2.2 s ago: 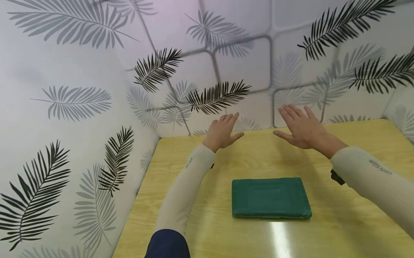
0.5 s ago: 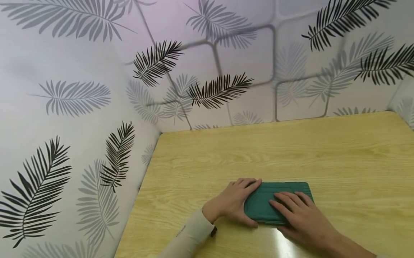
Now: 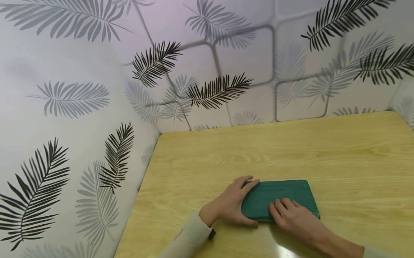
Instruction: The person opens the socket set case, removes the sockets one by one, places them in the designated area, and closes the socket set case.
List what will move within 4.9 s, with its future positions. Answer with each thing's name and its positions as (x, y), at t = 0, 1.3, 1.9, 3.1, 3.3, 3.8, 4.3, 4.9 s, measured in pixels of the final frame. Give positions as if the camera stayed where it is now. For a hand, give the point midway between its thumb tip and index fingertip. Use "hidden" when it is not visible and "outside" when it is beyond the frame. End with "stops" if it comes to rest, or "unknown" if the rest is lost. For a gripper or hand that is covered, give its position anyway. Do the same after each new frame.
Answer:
left hand: (255, 194) (253, 195) (252, 196) (243, 194) (249, 196) (252, 201) unknown
right hand: (270, 203) (269, 201) (270, 211) (269, 149) (268, 150) (267, 153) (289, 163) (287, 165)

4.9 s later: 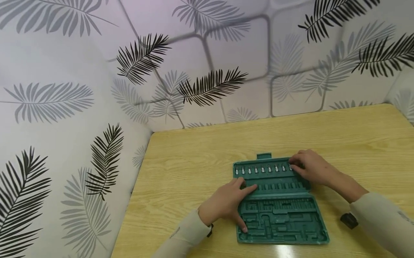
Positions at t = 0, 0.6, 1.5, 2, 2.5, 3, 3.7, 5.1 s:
green plastic socket set case: (277, 198) (277, 201) (277, 208) (278, 213) stops
small silver bit socket: (291, 168) (291, 168) (291, 168) (291, 168) (291, 168) (288, 178) (290, 177) (318, 177)
left hand: (250, 201) (249, 205) (249, 211) (249, 215) stops
right hand: (284, 162) (283, 167) (297, 182) (299, 188) (292, 179) (284, 175) (286, 177) (313, 176)

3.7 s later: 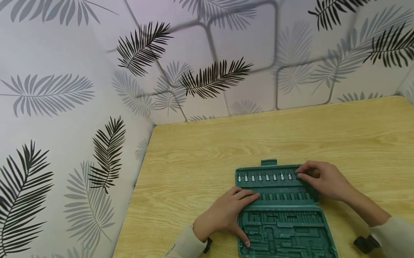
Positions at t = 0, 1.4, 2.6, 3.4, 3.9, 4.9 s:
small silver bit socket: (298, 174) (326, 174) hidden hidden hidden (321, 178)
small silver bit socket: (290, 176) (290, 176) (290, 176) (286, 174) (287, 173) (332, 166)
right hand: (291, 172) (318, 171) (301, 167) (282, 172) (283, 171) (323, 164)

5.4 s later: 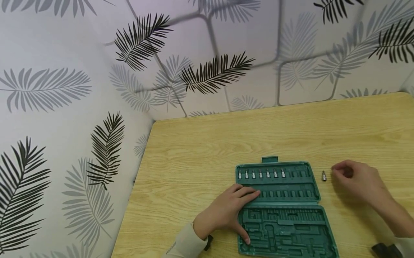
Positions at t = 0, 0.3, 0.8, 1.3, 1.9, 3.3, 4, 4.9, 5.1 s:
right hand: (324, 168) (323, 168) (323, 165) (321, 161) (299, 159) (276, 167) stops

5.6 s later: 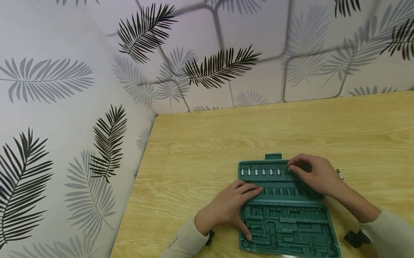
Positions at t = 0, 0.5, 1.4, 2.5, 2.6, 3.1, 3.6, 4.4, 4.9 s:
small silver bit socket: (289, 168) (295, 165) (316, 163) (341, 166) (341, 166) (342, 169) (342, 169) (343, 169) hidden
right hand: (283, 163) (288, 162) (308, 160) (332, 162) (331, 164) (332, 166) (332, 166) (332, 166) (332, 163)

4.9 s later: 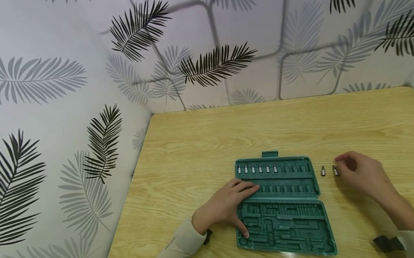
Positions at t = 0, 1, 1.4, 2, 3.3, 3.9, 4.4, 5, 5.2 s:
small silver bit socket: (276, 169) (276, 169) (276, 169) (276, 169) (274, 170) (273, 168) (273, 168) (277, 164) (282, 161)
right hand: (328, 159) (295, 151) (287, 154) (277, 157) (269, 163) (268, 165) (268, 166) (273, 160) (277, 158)

